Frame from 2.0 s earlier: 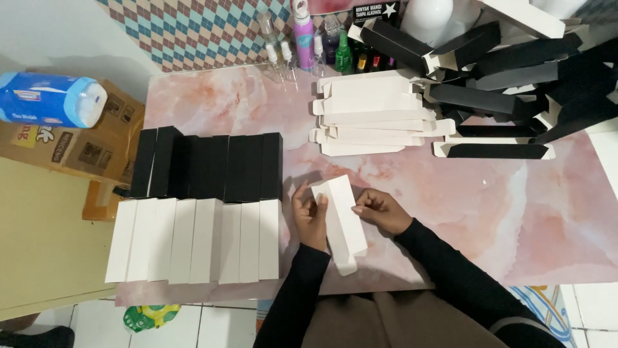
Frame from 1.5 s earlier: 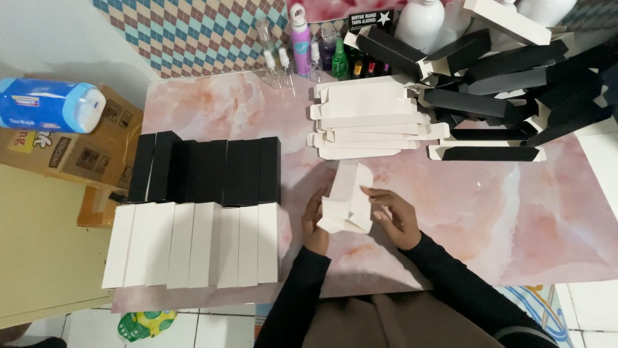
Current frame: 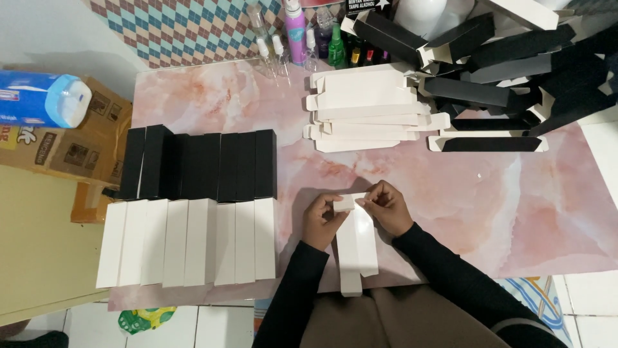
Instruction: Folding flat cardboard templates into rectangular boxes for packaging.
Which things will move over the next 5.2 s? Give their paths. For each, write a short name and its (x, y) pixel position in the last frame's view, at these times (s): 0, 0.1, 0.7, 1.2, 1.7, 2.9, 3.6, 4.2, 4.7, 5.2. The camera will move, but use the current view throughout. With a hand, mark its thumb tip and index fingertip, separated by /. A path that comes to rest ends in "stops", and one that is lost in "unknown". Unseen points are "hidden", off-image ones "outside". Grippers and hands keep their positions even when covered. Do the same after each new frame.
white cardboard box: (355, 238) (358, 238) (358, 238) (358, 241) (351, 233) (348, 221) (346, 217) (361, 200) (345, 204) (347, 209)
left hand: (348, 211)/(341, 201) (352, 214)/(343, 201) (347, 208)/(331, 184) (353, 208)/(350, 199) (330, 195)/(332, 212) (342, 205)/(334, 185) (336, 198)/(331, 193) (364, 222)/(351, 201) (373, 226)/(336, 185) (327, 197)/(345, 191)
right hand: (359, 198)/(369, 198) (361, 198)/(371, 197) (357, 201)/(358, 191) (356, 203)/(356, 199) (366, 194)/(358, 185) (352, 208)/(348, 190) (351, 209)/(355, 208) (373, 215)/(379, 190) (370, 229)/(375, 222) (368, 233)/(370, 202)

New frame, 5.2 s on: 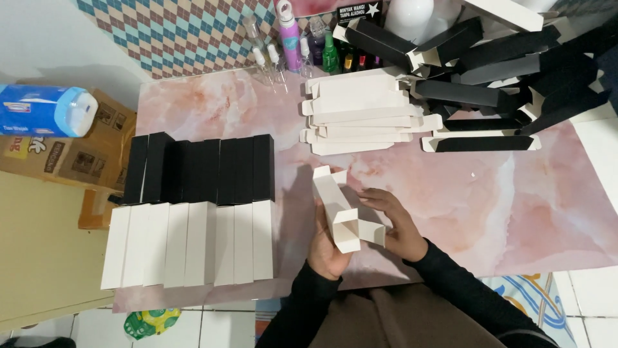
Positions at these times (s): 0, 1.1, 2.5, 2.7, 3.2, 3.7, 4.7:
white cardboard box: (340, 209) (348, 212) (350, 218) (348, 218) (352, 187) (341, 220) (346, 225)
left hand: (321, 198)/(338, 192) (353, 227)/(335, 204) (357, 234)/(349, 226) (356, 235)/(349, 228) (349, 236)/(335, 217) (351, 236)/(326, 203) (352, 236)/(337, 229)
right hand: (360, 231)/(361, 201) (365, 220)/(363, 194) (361, 228)/(354, 223) (361, 235)/(352, 225) (382, 212)/(412, 199) (353, 239)/(348, 214) (353, 234)/(359, 222)

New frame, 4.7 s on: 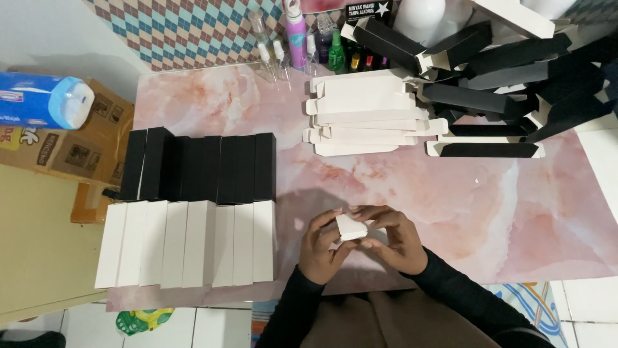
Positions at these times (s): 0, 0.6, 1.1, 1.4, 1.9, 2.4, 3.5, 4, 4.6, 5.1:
white cardboard box: (351, 229) (349, 227) (351, 220) (357, 218) (356, 217) stops
left hand: (357, 240)/(342, 232) (354, 242)/(344, 239) (361, 248)/(339, 219) (365, 264)/(358, 221) (361, 255)/(357, 222) (358, 252)/(344, 214) (361, 255)/(343, 219) (362, 257)/(360, 215) (363, 255)/(344, 215) (363, 255)/(360, 216)
right hand: (359, 239)/(366, 227) (361, 240)/(355, 234) (367, 211)/(361, 205) (362, 180)/(364, 182) (348, 175)/(365, 183) (348, 221)/(352, 173) (351, 222)/(354, 167) (348, 181)/(356, 164) (352, 219)/(359, 166) (352, 183)/(357, 168)

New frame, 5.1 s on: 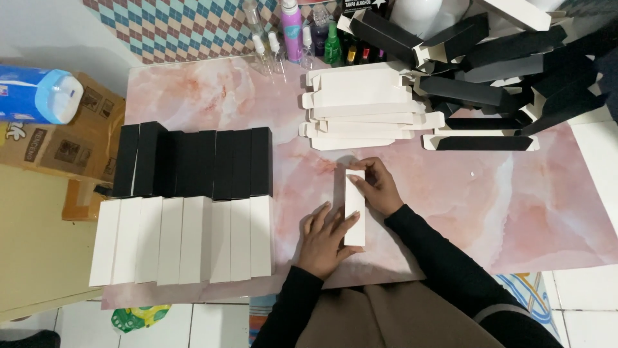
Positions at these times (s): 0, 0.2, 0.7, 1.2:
left hand: (363, 250)/(358, 211) (361, 251)/(356, 211) (360, 247)/(356, 211) (350, 248)/(352, 231)
right hand: (350, 178)/(355, 163) (365, 168)/(364, 162) (351, 182)/(356, 160) (355, 174)/(352, 169)

